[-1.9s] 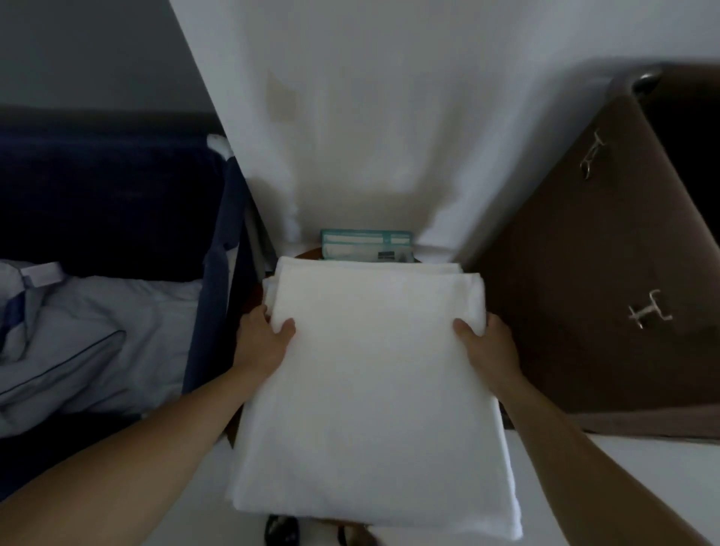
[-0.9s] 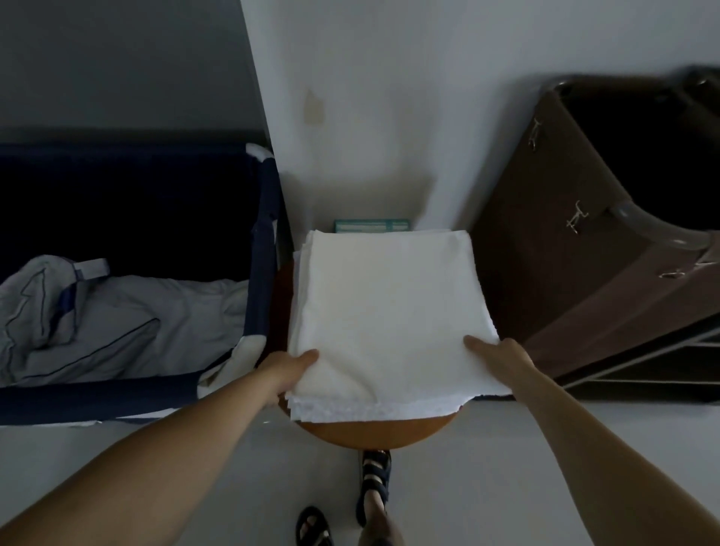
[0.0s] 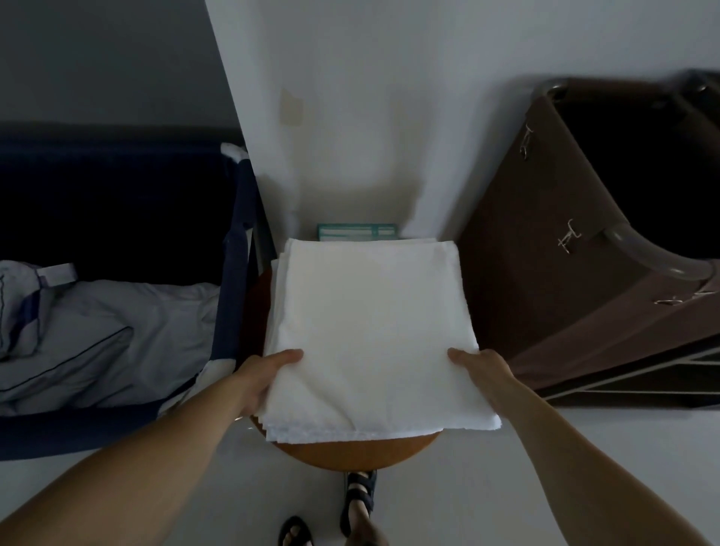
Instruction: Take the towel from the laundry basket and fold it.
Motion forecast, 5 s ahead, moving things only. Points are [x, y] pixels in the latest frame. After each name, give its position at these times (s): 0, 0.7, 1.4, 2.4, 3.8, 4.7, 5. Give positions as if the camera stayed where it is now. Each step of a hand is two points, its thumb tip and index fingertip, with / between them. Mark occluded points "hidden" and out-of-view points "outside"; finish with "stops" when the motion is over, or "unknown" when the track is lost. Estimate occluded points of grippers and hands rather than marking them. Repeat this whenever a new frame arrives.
white towel: [375, 333] [370, 222] [369, 309] [367, 328] hidden [345, 299] [345, 299]
white towel: [174, 332] [174, 332] [174, 332] [174, 332] [174, 332] [158, 309] [98, 261]
left hand: [310, 355]/[294, 370] [278, 192]/[270, 200] [268, 326]/[259, 339] [332, 363]/[317, 326] [142, 292]/[143, 284] [136, 307]/[137, 274] [114, 289]/[107, 218]
right hand: [448, 350]/[462, 359] [479, 202]/[492, 190] [456, 312]/[467, 314] [388, 352]/[401, 317] [191, 309]/[202, 277] [176, 287]/[181, 290] [91, 228]/[112, 239]

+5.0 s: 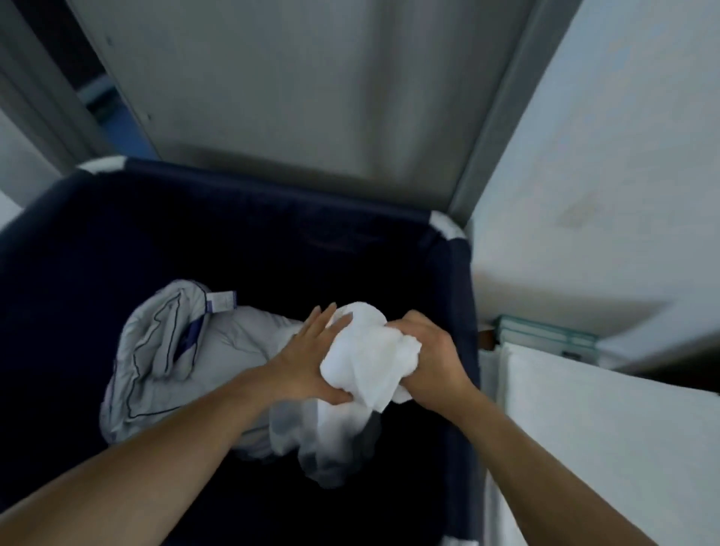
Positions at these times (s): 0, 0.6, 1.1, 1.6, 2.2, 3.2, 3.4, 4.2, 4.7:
white towel: [354, 377] outside hidden outside outside outside outside outside outside
left hand: [357, 407]/[352, 309] outside unknown
right hand: [375, 351]/[379, 357] outside unknown

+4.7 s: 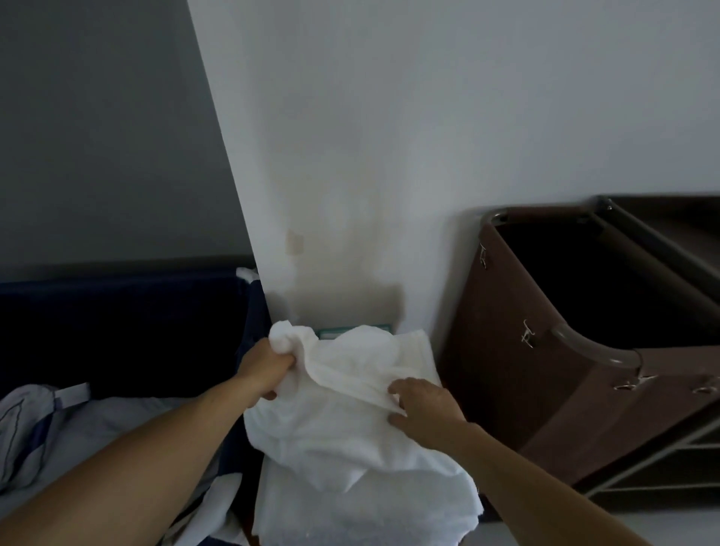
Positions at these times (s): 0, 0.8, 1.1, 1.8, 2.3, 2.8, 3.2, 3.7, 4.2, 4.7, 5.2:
white towel: [349, 405] [425, 357] [375, 429] [386, 406] [367, 398] [359, 392] [340, 362] [353, 378] [351, 388] [368, 291] [382, 246]
left hand: [293, 353]/[295, 353] [320, 296]/[329, 306] [352, 392]/[369, 344] [332, 309]/[326, 323] [386, 298]/[390, 313] [369, 298]/[373, 302] [311, 207]/[320, 224] [368, 251]/[373, 277] [365, 266]/[361, 290] [335, 204]/[334, 203] [347, 212]/[344, 140]
right hand: [389, 412]/[389, 383] [391, 257]/[396, 240] [360, 365]/[355, 350] [455, 328]/[464, 328] [386, 306]/[392, 302] [396, 303]/[401, 295] [404, 293]/[401, 292] [381, 247]/[385, 249] [371, 258]/[378, 268] [454, 24]/[461, 48] outside

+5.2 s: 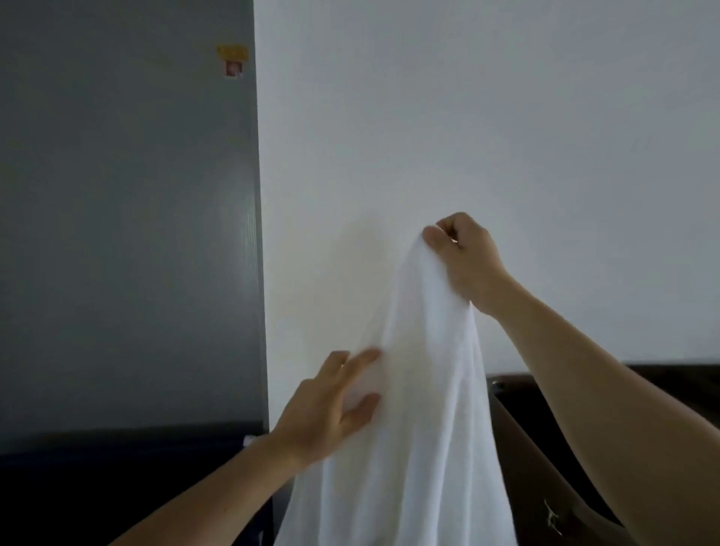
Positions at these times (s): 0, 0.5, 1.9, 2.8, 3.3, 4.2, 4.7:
white towel: [411, 428] [402, 424] [414, 440] [385, 511] outside [413, 544] [401, 506]
left hand: [382, 399]/[381, 349] [381, 354]/[375, 324] [321, 428]/[328, 423] [378, 384]/[378, 401] [354, 477]/[352, 483] [279, 488]/[273, 506] [263, 393]/[274, 398]
right hand: [427, 226]/[435, 236] [413, 220]/[420, 230] [474, 232]/[479, 240] [382, 392]/[385, 395] [390, 438]/[403, 448] [457, 373]/[467, 387] [486, 357]/[490, 370]

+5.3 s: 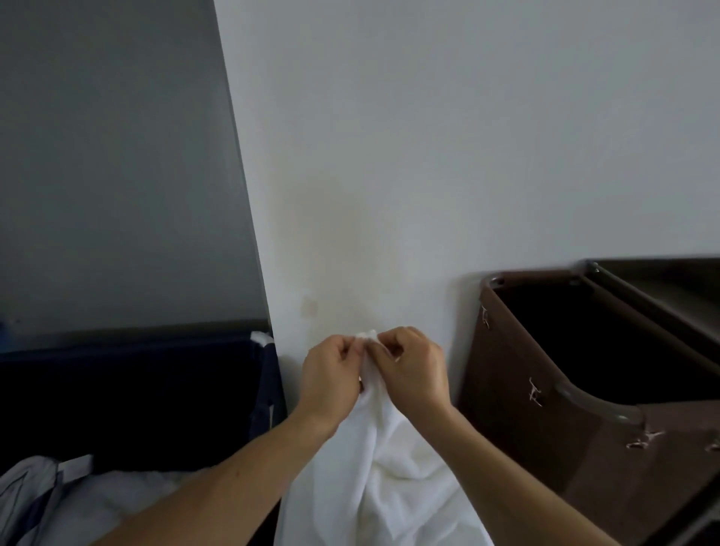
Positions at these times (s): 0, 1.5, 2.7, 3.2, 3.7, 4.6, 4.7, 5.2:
white towel: [399, 473] [354, 352] [361, 418] [355, 435] [355, 434] [354, 434] [351, 427] [330, 301]
left hand: [361, 333]/[368, 349] [272, 203]/[275, 201] [236, 286]/[237, 284] [250, 299]/[254, 297] [259, 301]/[264, 301] [248, 307]/[252, 303] [239, 302]/[242, 299] [188, 152]/[183, 150]
right hand: [372, 338]/[376, 345] [408, 275]/[413, 252] [432, 358]/[439, 374] [421, 405]/[425, 417] [421, 408]/[428, 414] [418, 408]/[422, 405] [417, 394]/[425, 397] [445, 166]/[446, 178]

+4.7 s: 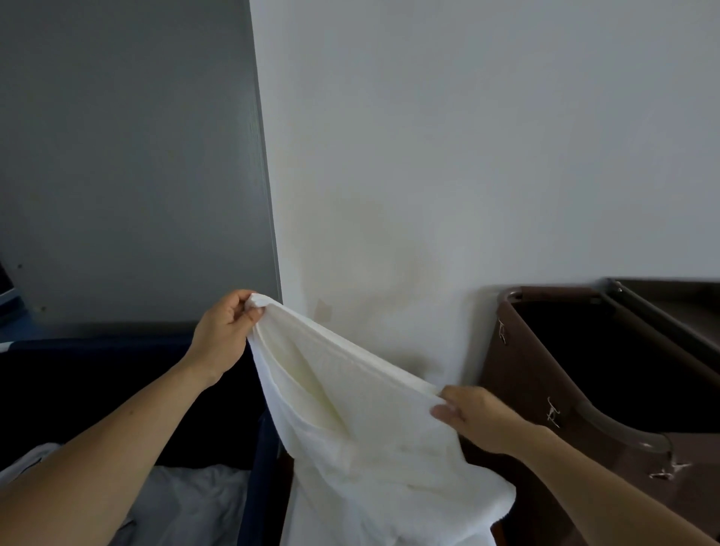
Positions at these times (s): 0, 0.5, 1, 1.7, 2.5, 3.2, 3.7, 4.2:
white towel: [366, 437] [352, 308] [373, 245] [422, 433] [418, 270] outside outside [392, 513]
left hand: [260, 305]/[263, 301] [222, 156]/[218, 154] outside [207, 198]/[214, 194] outside [136, 494]/[150, 474] [214, 525]/[225, 526] [311, 449]/[309, 455]
right hand: [433, 407]/[440, 411] [475, 179]/[475, 191] outside [675, 187]/[666, 196] outside [676, 447]/[657, 429] [592, 482]/[590, 489] [465, 442]/[468, 453]

